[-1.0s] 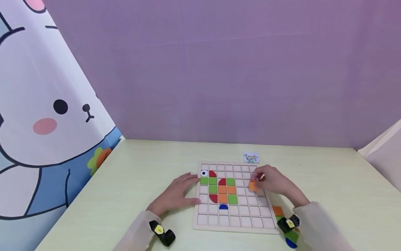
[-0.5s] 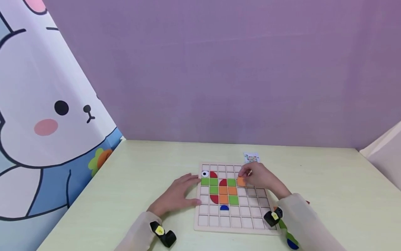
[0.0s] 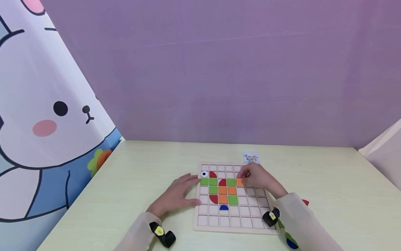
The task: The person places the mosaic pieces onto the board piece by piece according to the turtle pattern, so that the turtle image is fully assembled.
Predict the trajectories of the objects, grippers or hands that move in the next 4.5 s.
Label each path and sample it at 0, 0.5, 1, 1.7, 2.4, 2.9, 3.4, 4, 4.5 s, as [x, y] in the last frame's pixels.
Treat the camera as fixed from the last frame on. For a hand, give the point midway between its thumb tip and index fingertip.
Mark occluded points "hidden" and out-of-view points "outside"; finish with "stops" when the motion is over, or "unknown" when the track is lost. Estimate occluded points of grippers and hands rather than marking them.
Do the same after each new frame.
green square tile: [281, 221] [281, 221] [281, 221] [281, 221] [281, 221] [281, 221] [281, 219] [280, 210] [264, 198]
right hand: [238, 181] [239, 182] [250, 184] [270, 195] [287, 214] [283, 224] [280, 222] [279, 209] [262, 196]

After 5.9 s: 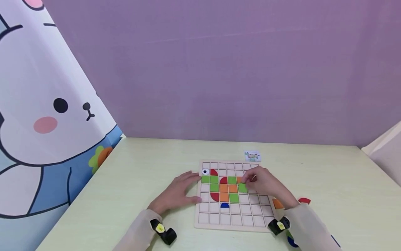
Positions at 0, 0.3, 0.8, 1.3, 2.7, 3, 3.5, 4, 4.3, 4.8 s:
orange square tile: [278, 204] [278, 204] [278, 204] [278, 204] [277, 201] [275, 198] [259, 195] [246, 196] [244, 197] [244, 199]
right hand: [242, 185] [242, 187] [242, 187] [259, 191] [278, 202] [275, 198] [259, 194] [245, 194] [243, 195] [243, 197]

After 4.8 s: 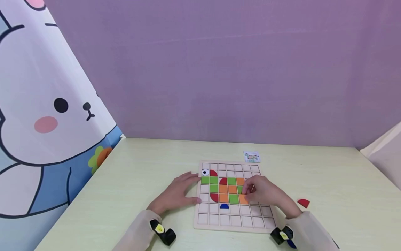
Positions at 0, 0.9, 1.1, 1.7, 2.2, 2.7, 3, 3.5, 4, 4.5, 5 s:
red quarter-circle tile: [304, 203] [304, 203] [304, 203] [304, 203] [304, 203] [304, 203] [299, 204] [286, 202] [272, 193] [257, 185] [249, 185]
right hand: [242, 198] [246, 198] [249, 198] [271, 199] [293, 203] [301, 203] [297, 206] [286, 205] [273, 195] [257, 187] [249, 185]

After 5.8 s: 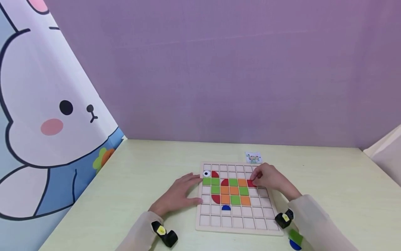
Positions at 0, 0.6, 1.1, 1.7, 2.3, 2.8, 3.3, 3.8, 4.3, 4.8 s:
orange square tile: [304, 222] [304, 222] [304, 222] [304, 222] [304, 222] [302, 226] [300, 223] [287, 210] [268, 196] [258, 191]
right hand: [251, 183] [259, 184] [271, 190] [291, 204] [302, 224] [301, 228] [299, 222] [286, 209] [267, 195] [256, 189]

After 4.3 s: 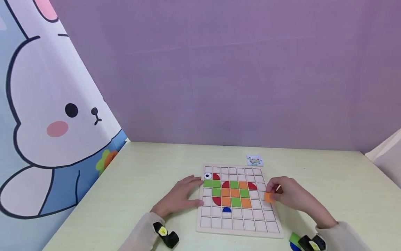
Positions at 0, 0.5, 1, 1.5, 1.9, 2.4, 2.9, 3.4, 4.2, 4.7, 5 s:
orange square tile: [269, 198] [259, 193] [254, 194] stops
green square tile: [294, 238] [294, 238] [294, 238] [294, 238] [294, 238] [294, 238] [294, 238] [294, 238] [293, 236] [292, 224] [286, 216]
right hand: [268, 197] [257, 191] [253, 192] [253, 194] [254, 193] [267, 197] [284, 212] [292, 229] [292, 238] [292, 226] [287, 217]

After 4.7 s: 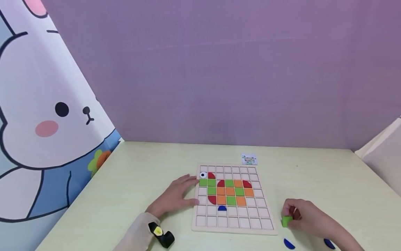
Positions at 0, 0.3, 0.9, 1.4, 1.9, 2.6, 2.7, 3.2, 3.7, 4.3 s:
green square tile: [286, 221] [280, 213] [263, 200] [252, 201] stops
right hand: [286, 223] [281, 214] [261, 199] [251, 198] [250, 200] [251, 200] [252, 200] [267, 210] [279, 231] [285, 241]

